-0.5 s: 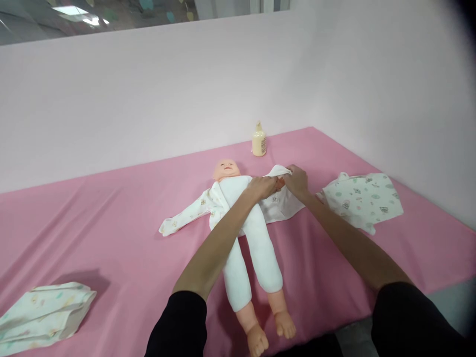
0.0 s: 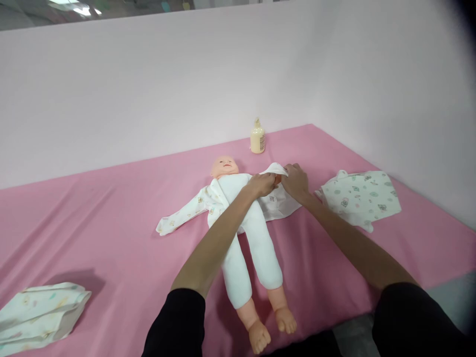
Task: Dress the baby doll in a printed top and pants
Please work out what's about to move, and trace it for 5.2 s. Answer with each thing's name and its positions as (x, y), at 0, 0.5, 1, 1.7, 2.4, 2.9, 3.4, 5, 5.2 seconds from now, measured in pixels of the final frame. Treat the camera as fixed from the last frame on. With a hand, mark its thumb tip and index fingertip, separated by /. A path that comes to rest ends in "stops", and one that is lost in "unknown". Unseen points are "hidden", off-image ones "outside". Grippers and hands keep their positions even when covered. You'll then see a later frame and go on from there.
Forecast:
white printed baby top: (236, 197) (236, 197) (236, 198) (236, 198) (236, 205) (236, 208) (241, 205) stops
left hand: (277, 185)/(274, 182) (268, 183)/(271, 184) (269, 184)/(271, 184) (261, 185)/(262, 184) (221, 200)/(220, 196) (226, 196)/(229, 192) (220, 180)/(218, 182) unknown
right hand: (285, 175)/(283, 171) (282, 175)/(280, 172) (279, 174)/(279, 173) (270, 176)/(269, 179) (260, 195)/(258, 184) (244, 212)/(235, 197) (246, 177)/(248, 171) (234, 173)/(237, 177) (233, 173)/(237, 177)

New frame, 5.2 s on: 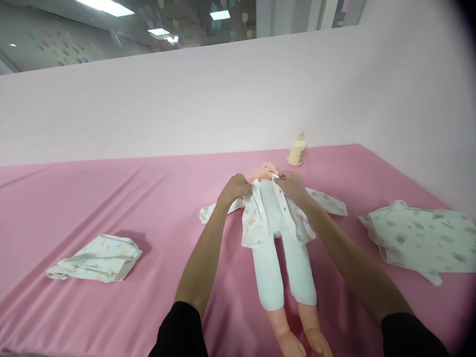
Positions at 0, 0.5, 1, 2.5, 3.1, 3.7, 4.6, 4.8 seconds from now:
left hand: (254, 187)/(249, 193) (257, 187)/(255, 186) (246, 178)/(246, 181) (265, 182)/(259, 185) (267, 180)/(263, 185) (267, 184)/(268, 183) stops

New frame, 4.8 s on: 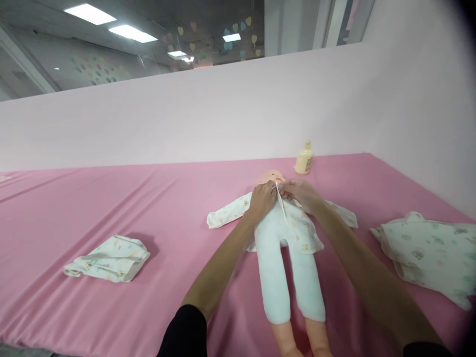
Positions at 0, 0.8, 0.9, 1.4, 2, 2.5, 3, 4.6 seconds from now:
left hand: (273, 188)/(274, 192) (275, 188)/(274, 194) (275, 188)/(274, 194) (271, 187)/(269, 194) (269, 187)/(269, 193) (269, 187)/(268, 193) (273, 188)/(270, 195) (273, 198)/(271, 195)
right hand: (278, 186)/(280, 190) (277, 186)/(280, 190) (277, 186)/(280, 189) (275, 187)/(275, 190) (275, 188)/(275, 190) (275, 189)/(274, 191) (276, 189)/(275, 191) (282, 200)/(280, 198)

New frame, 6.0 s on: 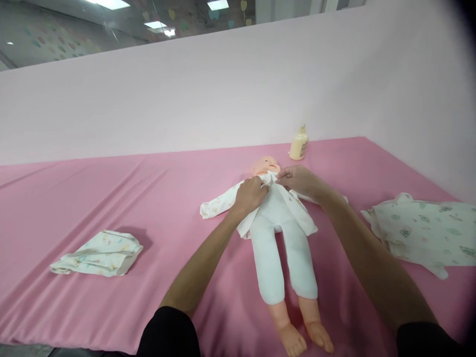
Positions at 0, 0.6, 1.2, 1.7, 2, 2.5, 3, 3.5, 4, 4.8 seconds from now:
left hand: (267, 187)/(261, 193) (271, 182)/(267, 186) (272, 186)/(271, 190) (271, 186)/(271, 187) (270, 187)/(271, 188) (271, 187)/(271, 189) (270, 185)/(271, 187) (268, 183)/(270, 188) (268, 183)/(270, 187) (275, 184)/(273, 191)
right hand: (278, 184)/(278, 183) (283, 190)/(286, 192) (279, 183)/(284, 187) unknown

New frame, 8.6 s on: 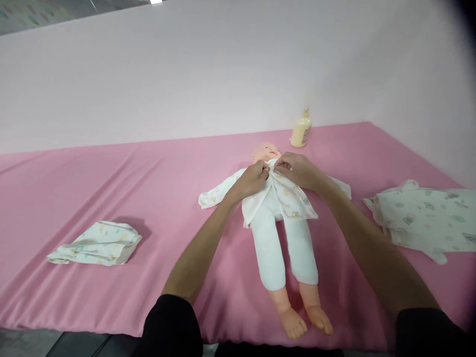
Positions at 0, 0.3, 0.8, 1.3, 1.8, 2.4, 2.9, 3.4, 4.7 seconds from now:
left hand: (268, 169)/(265, 176) (269, 167)/(265, 175) (270, 166)/(267, 173) (268, 169)/(265, 175) (265, 193)/(254, 189) (260, 183)/(251, 185) (269, 185)/(268, 189) (271, 186)/(272, 188) (275, 191)/(278, 187)
right hand: (278, 169)/(277, 171) (277, 169)/(278, 171) (278, 171)/(282, 180) (274, 177)/(279, 174) (278, 187)/(281, 184) (299, 187)/(299, 188) (300, 191)/(315, 188) (292, 190)/(302, 196) (292, 193)/(294, 202)

